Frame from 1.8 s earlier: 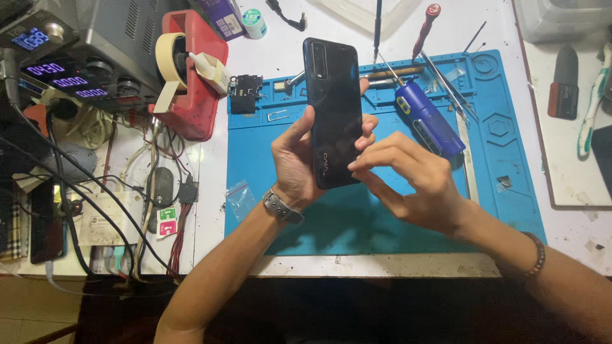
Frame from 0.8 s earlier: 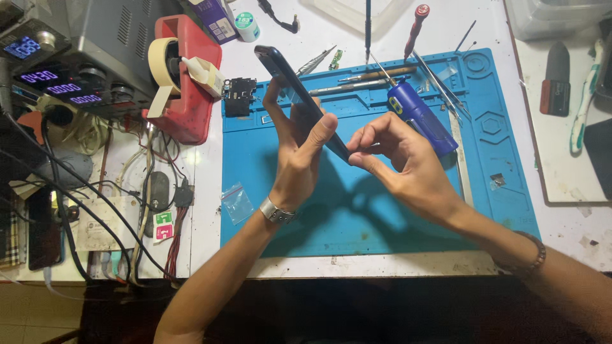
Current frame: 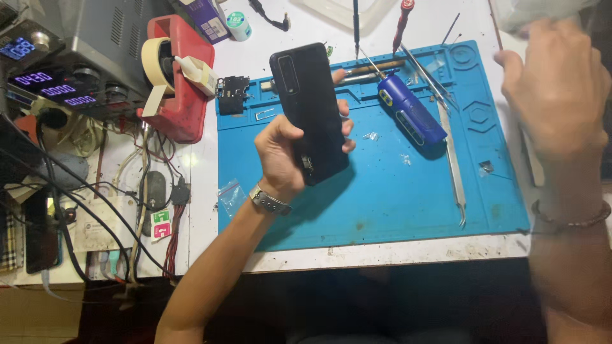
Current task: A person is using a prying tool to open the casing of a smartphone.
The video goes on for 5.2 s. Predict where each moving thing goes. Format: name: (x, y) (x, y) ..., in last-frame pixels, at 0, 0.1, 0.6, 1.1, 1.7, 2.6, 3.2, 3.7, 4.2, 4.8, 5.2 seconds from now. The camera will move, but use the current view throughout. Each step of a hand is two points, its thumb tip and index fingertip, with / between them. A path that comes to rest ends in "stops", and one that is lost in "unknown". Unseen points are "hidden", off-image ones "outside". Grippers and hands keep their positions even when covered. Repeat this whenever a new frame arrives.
dark blue smartphone: (310, 113) (318, 118) (326, 131) (334, 137) (333, 131) (330, 129) (330, 133) stops
flat metal pry tool with black and red handle: (527, 63) (527, 63) (535, 54) (565, 24) (559, 14) (513, 15) (515, 17) (544, 8) (575, 5) (423, 39) (410, 63)
left hand: (299, 132)/(343, 75) (302, 135)/(353, 81) (309, 133)/(362, 95) (322, 136)/(372, 103) (320, 131)/(368, 98) (318, 124)/(365, 93) (335, 114)/(365, 94) (339, 123)/(360, 104) (335, 119)/(362, 98) (288, 106)/(344, 94) (289, 109)/(347, 100)
right hand: (501, 49)/(524, 36) (510, 71)/(547, 72) (517, 85)/(537, 72) (544, 44)/(547, 31) (527, 46)/(540, 32) (504, 48)/(513, 38) (476, 74)/(495, 69) (476, 62)/(472, 59) (500, 92)/(490, 83) (367, 109)/(372, 89) (360, 116)/(371, 102)

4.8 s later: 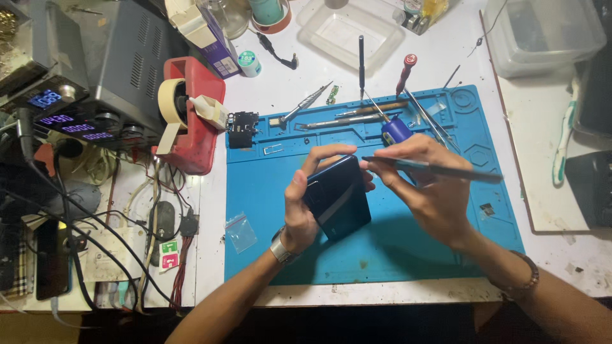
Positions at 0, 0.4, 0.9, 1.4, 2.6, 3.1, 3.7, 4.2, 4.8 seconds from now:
dark blue smartphone: (338, 197) (337, 194) (343, 198) (341, 198) (347, 200) (349, 202) (344, 184) (342, 183) (348, 185)
flat metal pry tool with black and red handle: (430, 168) (427, 182) (420, 208) (436, 166) (436, 170) (444, 166) (450, 170) (443, 172) (448, 169)
left hand: (301, 170)/(353, 153) (302, 173)/(355, 157) (308, 188)/(354, 164) (306, 181)/(356, 162) (313, 184)/(357, 170) (321, 187)/(362, 173) (363, 182)/(346, 164) (368, 182)/(346, 158) (373, 183)/(353, 160)
right hand: (374, 167)/(379, 150) (367, 172)/(378, 162) (368, 176)/(372, 171) (374, 168)/(372, 162) (374, 177)/(375, 167) (375, 182)/(373, 168) (378, 171)/(378, 160) stops

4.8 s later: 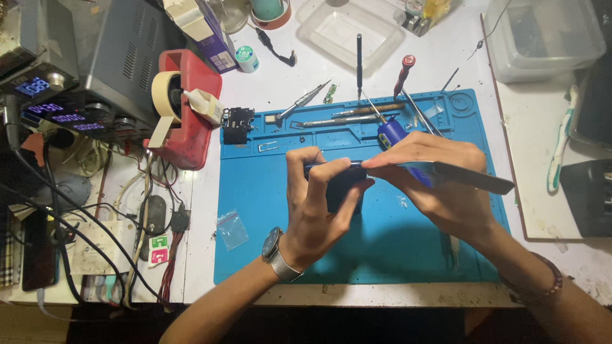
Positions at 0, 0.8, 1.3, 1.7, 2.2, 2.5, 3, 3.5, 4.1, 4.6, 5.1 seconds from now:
dark blue smartphone: (339, 185) (340, 186) (342, 188) (337, 195) (330, 193) (329, 193) (336, 190) (352, 189) (349, 185) (353, 186) (354, 185)
flat metal pry tool with black and red handle: (440, 172) (436, 180) (437, 185) (436, 196) (446, 208) (426, 203) (430, 185) (443, 183) (445, 187) stops
left hand: (365, 184)/(345, 160) (362, 180)/(351, 169) (366, 181)/(355, 167) (360, 189)/(346, 179) (355, 189)/(343, 177) (352, 190)/(339, 178) (343, 180)/(349, 168) (354, 179)/(365, 170) (355, 180)/(368, 168) (357, 181)/(372, 169) (362, 180)/(373, 170)
right hand: (373, 172)/(367, 163) (370, 167)/(366, 166) (368, 172)/(365, 164) (363, 187)/(360, 181) (374, 184)/(382, 174) (362, 186)/(359, 179) (364, 178)/(362, 173) (379, 182)/(375, 170) (377, 178)/(382, 173) (380, 180)/(383, 176) (382, 185)/(386, 178)

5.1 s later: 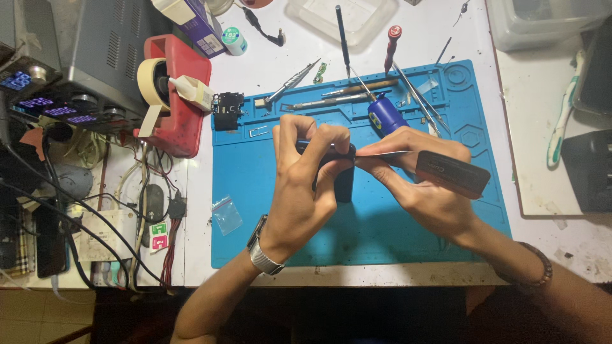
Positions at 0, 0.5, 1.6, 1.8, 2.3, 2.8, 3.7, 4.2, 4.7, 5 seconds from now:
dark blue smartphone: (331, 164) (326, 165) (296, 161) (317, 157) (319, 173) (306, 170) stops
flat metal pry tool with black and red handle: (423, 165) (418, 170) (384, 191) (401, 167) (349, 154) (335, 150) (350, 152) (371, 157) (387, 159) (375, 165)
left hand: (340, 159)/(348, 148) (341, 158)/(346, 150) (279, 128)/(278, 126) (282, 125)/(282, 130) (295, 146)/(304, 148) (322, 169)/(318, 162) (323, 165)/(318, 164) (316, 163)/(311, 166) stops
right hand: (360, 163)/(363, 157) (360, 167)/(360, 160) (341, 185)/(342, 184) (355, 173)/(350, 162) (332, 165)/(328, 168) (329, 165)/(324, 161) (344, 172)/(351, 174) (342, 177)/(349, 179) (354, 176)/(352, 175) (345, 173)/(352, 176)

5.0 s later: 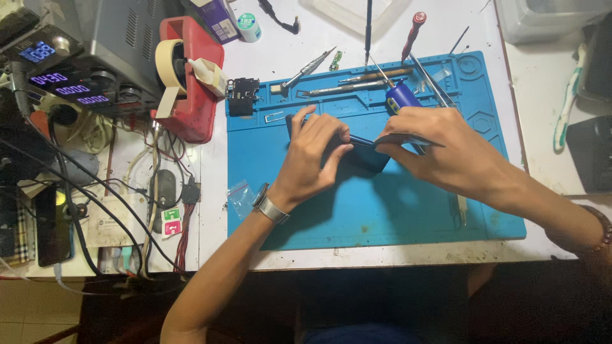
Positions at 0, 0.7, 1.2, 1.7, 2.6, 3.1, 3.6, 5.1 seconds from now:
flat metal pry tool with black and red handle: (409, 140) (407, 131) (397, 146) (404, 137) (421, 151) (397, 150) (403, 140) (399, 145)
left hand: (347, 143)/(346, 141) (370, 158)/(365, 146) (366, 147)/(365, 149) (365, 148)/(364, 150) (371, 151)/(364, 150) (363, 149)/(366, 149) (368, 151)/(365, 151) (372, 153)/(360, 145)

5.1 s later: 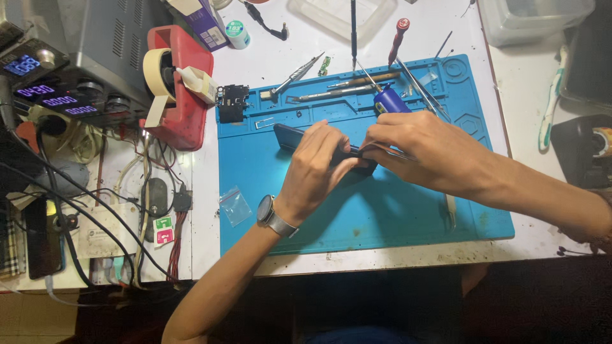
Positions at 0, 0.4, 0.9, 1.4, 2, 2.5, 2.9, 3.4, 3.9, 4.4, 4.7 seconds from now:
flat metal pry tool with black and red handle: (384, 150) (369, 151) (389, 148) (409, 160) (388, 153) (388, 150) (414, 158) (396, 150) (384, 150) (378, 151) (379, 146)
left hand: (360, 158)/(347, 151) (354, 156)/(346, 151) (358, 155)/(347, 151) (363, 155)/(348, 151) (362, 155)/(349, 150) (361, 153)/(347, 150) (365, 162)/(350, 136) (359, 162)/(349, 146) (355, 160)/(349, 154) (377, 172)/(346, 152) (382, 164)/(349, 148)

